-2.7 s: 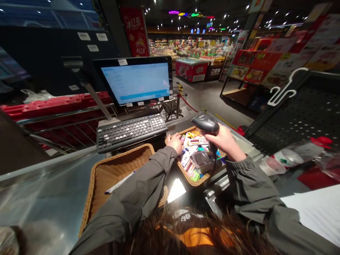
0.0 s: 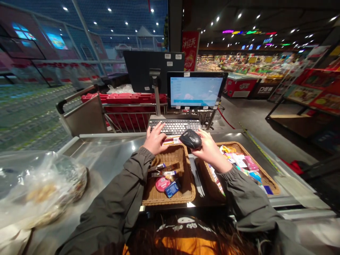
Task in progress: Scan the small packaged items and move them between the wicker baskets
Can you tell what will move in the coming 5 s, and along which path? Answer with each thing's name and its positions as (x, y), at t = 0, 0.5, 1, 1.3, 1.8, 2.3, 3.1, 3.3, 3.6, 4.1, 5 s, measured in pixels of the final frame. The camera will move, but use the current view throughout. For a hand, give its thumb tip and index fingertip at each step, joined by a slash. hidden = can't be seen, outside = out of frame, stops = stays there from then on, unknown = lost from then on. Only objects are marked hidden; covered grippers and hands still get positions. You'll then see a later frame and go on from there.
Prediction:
black barcode scanner: (191, 140) (189, 142) (190, 142) (191, 142) (224, 135) (257, 138) (244, 133) (230, 126) (202, 125) (194, 128) (196, 134)
red and yellow snack stick: (172, 141) (170, 152) (168, 162) (167, 165) stops
small yellow snack packet: hidden hidden hidden hidden hidden (225, 154) (216, 129) (205, 120) (189, 118) (182, 121) (181, 127)
left hand: (167, 145)/(166, 141) (163, 157)/(163, 153) (163, 166)/(162, 162) (162, 169)/(162, 164) (182, 162)/(181, 155) (224, 159)/(218, 158) (209, 135)/(206, 138) (196, 128)/(194, 132) (182, 127)/(180, 131) (174, 128)/(172, 133) (173, 134)/(171, 138)
right hand: (192, 150)/(189, 141) (190, 152)/(187, 142) (191, 152)/(188, 141) (192, 151)/(189, 141) (221, 144)/(222, 132) (251, 146)/(254, 135) (240, 141)/(243, 128) (228, 136)/(228, 123) (204, 135)/(201, 124) (196, 139)/(193, 127) (196, 144)/(194, 134)

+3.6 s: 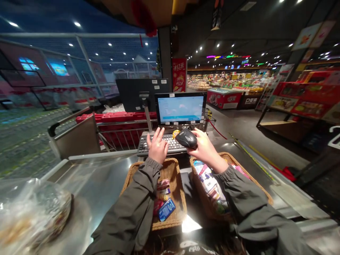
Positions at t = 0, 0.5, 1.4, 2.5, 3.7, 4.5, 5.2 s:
black barcode scanner: (187, 140) (180, 143) (182, 149) (187, 156) (245, 148) (221, 143) (186, 146)
small yellow snack packet: (175, 134) (165, 138) (164, 145) (162, 190) hidden hidden (159, 198)
white and blue snack stick: hidden hidden hidden hidden hidden (198, 142) (173, 132)
left hand: (169, 142)/(168, 147) (161, 145)/(160, 150) (161, 150)/(159, 155) (160, 187)/(163, 184) (212, 192)/(207, 185) (186, 140)/(185, 143) (161, 132)/(162, 135)
right hand: (189, 149)/(186, 139) (182, 153)/(179, 142) (182, 159)/(180, 149) (188, 165)/(186, 152) (241, 157)/(243, 144) (218, 153)/(219, 138) (188, 158)/(183, 144)

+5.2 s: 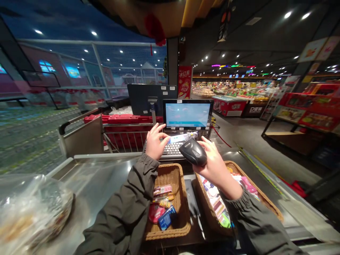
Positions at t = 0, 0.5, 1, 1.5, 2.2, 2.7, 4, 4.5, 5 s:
black barcode scanner: (193, 152) (192, 155) (190, 158) (184, 161) (180, 167) (204, 160) (235, 156) (207, 148) (194, 150)
white and blue snack stick: (182, 137) (181, 140) (172, 151) (169, 178) (159, 204) (162, 214) stops
pink and yellow snack packet: hidden hidden hidden hidden hidden hidden (217, 170) (187, 141) (174, 138)
left hand: (169, 137)/(170, 140) (167, 139)/(168, 143) (163, 150)/(163, 153) (160, 174)/(159, 178) (154, 195)/(154, 196) (170, 189)/(169, 188) (210, 178)/(209, 171) (180, 148)/(180, 142) (169, 145)/(169, 138)
right hand: (195, 164)/(191, 150) (194, 167)/(190, 153) (191, 170)/(187, 157) (185, 173)/(182, 161) (181, 179)/(178, 166) (204, 170)/(202, 155) (232, 165)/(234, 151) (206, 158)/(204, 147) (194, 161)/(192, 148)

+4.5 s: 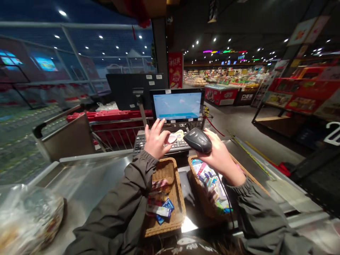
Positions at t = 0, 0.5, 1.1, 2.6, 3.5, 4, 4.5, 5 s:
black barcode scanner: (198, 141) (184, 145) (184, 148) (182, 165) (239, 157) (245, 156) (233, 153) (194, 149)
pink and yellow snack packet: (176, 136) (164, 133) (164, 137) (162, 192) stops
square purple and white packet: hidden hidden hidden hidden hidden (228, 186) (202, 153) (172, 137)
left hand: (171, 143)/(170, 136) (159, 141)/(158, 133) (158, 144)/(157, 137) (159, 197)/(160, 188) (207, 186)/(206, 171) (226, 199)/(225, 180) (196, 164)/(196, 147) (165, 148)/(166, 132)
right hand: (197, 152)/(196, 140) (185, 157)/(182, 143) (185, 160)/(182, 147) (183, 175)/(180, 164) (234, 165)/(236, 154) (238, 164)/(241, 154) (230, 163)/(231, 151) (194, 160)/(192, 146)

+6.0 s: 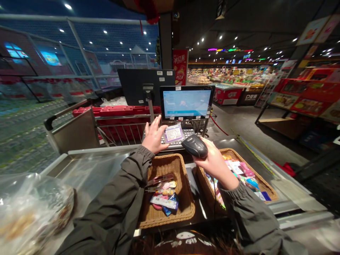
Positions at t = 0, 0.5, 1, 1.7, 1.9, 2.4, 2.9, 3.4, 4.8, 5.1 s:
black barcode scanner: (195, 147) (193, 150) (189, 154) (198, 155) (219, 153) (254, 153) (248, 151) (233, 144) (195, 146) (193, 147)
square purple and white packet: (174, 133) (170, 146) (168, 171) (162, 195) stops
red and yellow snack stick: hidden hidden hidden hidden hidden (222, 180) (214, 163) (206, 144) (175, 129) (172, 132)
left hand: (168, 143)/(168, 128) (165, 156)/(165, 140) (162, 183)/(165, 165) (153, 207)/(159, 187) (159, 201)/(166, 184) (225, 191)/(216, 183) (224, 187)/(220, 181) (195, 148)/(195, 142) (168, 135)/(167, 129) (166, 138)/(164, 132)
right hand: (194, 157)/(193, 143) (193, 160)/(191, 146) (190, 164)/(187, 150) (198, 166)/(195, 151) (217, 164)/(216, 153) (249, 162)/(250, 154) (247, 162)/(246, 150) (230, 154)/(231, 138) (196, 158)/(192, 145) (194, 159)/(190, 148)

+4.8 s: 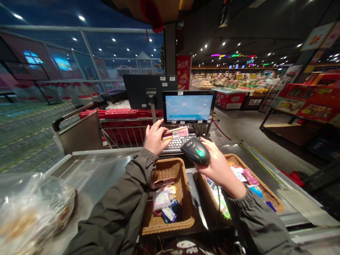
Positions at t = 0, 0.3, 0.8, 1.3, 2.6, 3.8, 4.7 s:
black barcode scanner: (195, 151) (194, 152) (191, 156) (187, 159) (254, 159) (252, 154) (225, 149)
red and yellow snack stick: (176, 133) (173, 136) (167, 153) (164, 180) hidden (183, 173) hidden
white and blue snack stick: hidden hidden hidden hidden hidden (219, 164) (197, 137)
left hand: (170, 139)/(169, 133) (167, 142)/(165, 136) (162, 157)/(160, 151) (160, 184)/(159, 177) (200, 191)/(199, 180) (215, 166)/(215, 165) (183, 141)/(183, 140)
right hand: (197, 163)/(193, 150) (194, 164)/(191, 153) (191, 167)/(189, 154) (187, 170)/(185, 155) (248, 170)/(250, 158) (248, 164)/(249, 150) (223, 158)/(223, 143)

